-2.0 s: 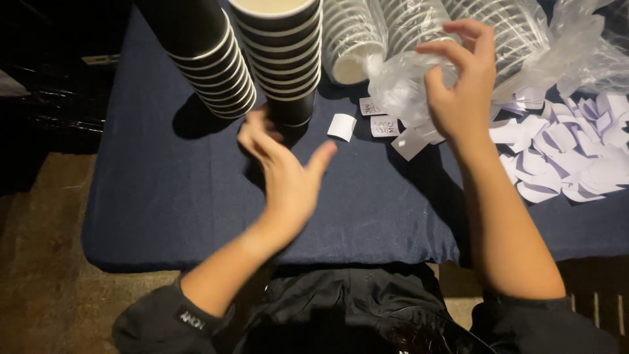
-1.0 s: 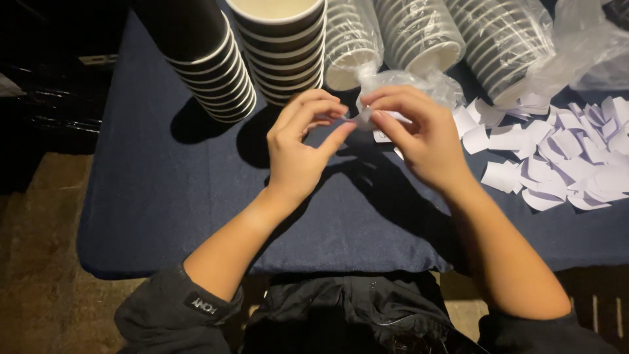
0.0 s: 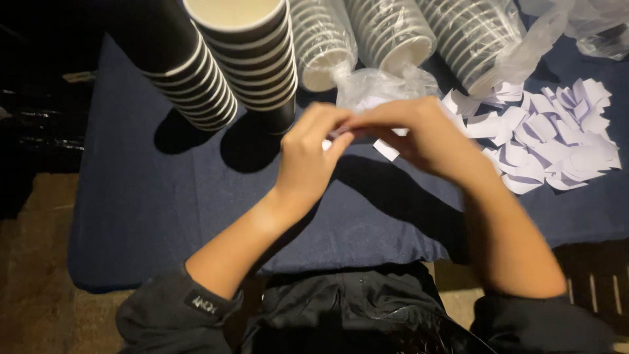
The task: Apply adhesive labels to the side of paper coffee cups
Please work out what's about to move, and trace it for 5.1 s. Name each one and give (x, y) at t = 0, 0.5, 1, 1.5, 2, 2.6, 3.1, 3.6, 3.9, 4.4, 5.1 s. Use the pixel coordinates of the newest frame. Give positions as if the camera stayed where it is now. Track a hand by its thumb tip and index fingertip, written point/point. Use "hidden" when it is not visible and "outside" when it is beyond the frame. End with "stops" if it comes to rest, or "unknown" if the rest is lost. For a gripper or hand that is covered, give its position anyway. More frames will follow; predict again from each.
white MC logo label: hidden hidden hidden hidden hidden hidden hidden (381, 108) (361, 100) (360, 110) (364, 114)
empty clear plastic sleeve: (575, 18) outside (374, 21) (372, 23) (363, 23) (373, 12) (377, 24) (360, 22) stops
crumpled clear plastic bag: (386, 88) (386, 88) (386, 88) (325, 102) (350, 113) (366, 64) (375, 83) (353, 75) stops
left hand: (358, 132)/(353, 110) (365, 142)/(364, 139) (351, 130)/(359, 116) (352, 135)/(361, 119) (341, 143)/(370, 121) (356, 74)/(360, 40) (339, 82)/(369, 51) (371, 116)/(389, 115) (351, 116)/(371, 106) (331, 138)/(358, 109) (356, 117)/(354, 114)
right hand: (376, 131)/(354, 119) outside (411, 18)/outside (373, 90)/(351, 73) (354, 79)/(346, 62) (413, 61)/(387, 40) (439, 81)/(411, 65) (409, 110)/(397, 110) (416, 120)/(405, 112) (426, 118)/(432, 120) (426, 95)/(433, 87)

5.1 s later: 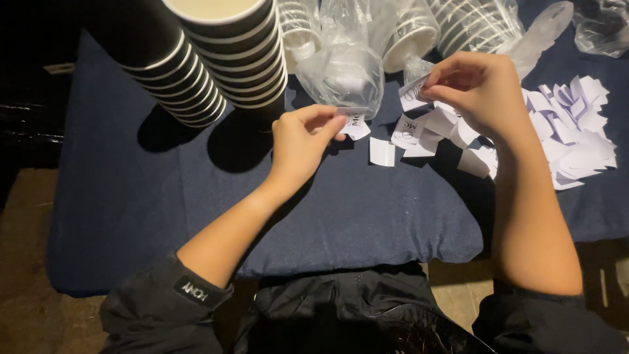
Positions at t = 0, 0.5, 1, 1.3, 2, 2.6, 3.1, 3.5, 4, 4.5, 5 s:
stack of black paper cups with labels: (238, 57) (238, 57) (238, 57) (238, 57) (238, 57) (238, 57) (238, 57) (238, 57) (288, 50) (342, 63) (345, 42)
white MC logo label: (354, 117) (338, 120) (333, 108) (333, 105) (334, 109) (356, 141) (341, 125) (354, 112) (367, 109) outside hidden
left hand: (345, 120)/(344, 117) (329, 119)/(323, 108) (328, 123)/(334, 113) (333, 133)/(345, 123) (338, 136)/(350, 126) (350, 146)/(359, 147) (322, 119)/(323, 115) (323, 122)/(290, 105) (315, 106)/(267, 69) (346, 159)/(313, 96) (340, 157)/(295, 61)
right hand: (418, 97)/(425, 89) (355, 134)/(351, 115) (346, 127)/(345, 121) (352, 127)/(353, 124) (353, 131)/(355, 128) (367, 143)/(365, 146) (401, 94)/(399, 81) (369, 108)/(372, 107) (369, 108)/(376, 114) (310, 115)/outside (326, 81)/outside

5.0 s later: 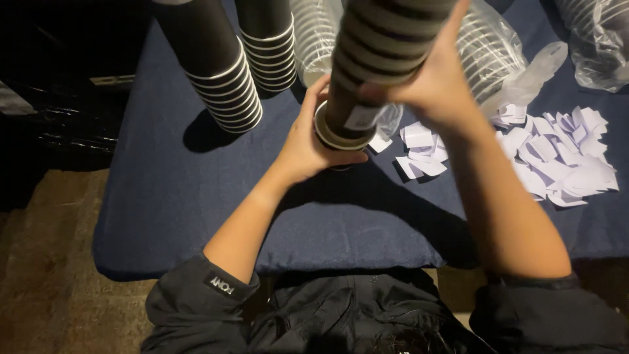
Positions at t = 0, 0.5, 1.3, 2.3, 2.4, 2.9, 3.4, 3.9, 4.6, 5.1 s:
stack of black paper cups with labels: (378, 59) (337, 67) (324, 33) stops
stack of black paper cups: (213, 67) (213, 67) (216, 125) (361, 114) (345, 111) (333, 107) (332, 105) (330, 109) stops
single black paper cup: (197, 34) (197, 34) (122, 141) (362, 184) (359, 182) (355, 192) (346, 174) (349, 180) (342, 180) (343, 188)
white MC logo label: hidden hidden (435, 58) (504, 97) (499, 82) (491, 124) (459, 122) (499, 141) (369, 205) (363, 197)
left hand: (363, 159)/(331, 76) (339, 128)/(281, 70) (124, 144)/(142, 116) (337, 175)/(332, 132) (355, 188)/(347, 140) (374, 198)/(332, 135) (381, 168)/(341, 146) (357, 181)/(313, 122) (317, 165)/(336, 129) (327, 175)/(338, 135)
right hand: (360, 90)/outside (316, 117)/(408, 10) (307, 160)/(427, 87) (392, 172)/(478, 124) (393, 170)/(468, 110) (382, 198)/(465, 143) (358, 200)/(448, 140) (352, 220)/(477, 175) (388, 189)/(386, 194) (381, 182)/(384, 189)

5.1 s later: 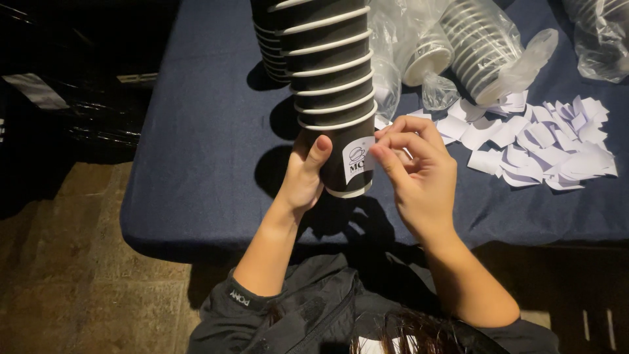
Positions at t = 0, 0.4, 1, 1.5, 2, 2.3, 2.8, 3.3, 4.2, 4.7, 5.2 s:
stack of black paper cups: (331, 87) (341, 91) (327, 96) (429, 72) (333, 137) (321, 118) (315, 106) stops
single black paper cup: (343, 160) (355, 168) (348, 172) (338, 177) (344, 50) (322, 71) (319, 58) stops
left hand: (326, 139)/(339, 110) (336, 139)/(355, 117) (368, 170)/(355, 132) (353, 195)/(327, 136) (354, 91)/(292, 3) (352, 152)/(265, 58) (351, 173)/(326, 165) (396, 131)/(399, 128) (415, 132)/(421, 128) (403, 140)/(428, 135) (400, 138)/(427, 134)
right hand: (375, 145)/(377, 151) (388, 142)/(395, 118) (373, 166)/(377, 111) (374, 126)/(421, 56) (312, 178)/(346, 81) (383, 142)/(388, 108) (440, 123)/(428, 113) (422, 122)/(425, 123) (424, 123)/(428, 123) (420, 139)/(426, 135) (419, 139)/(426, 136)

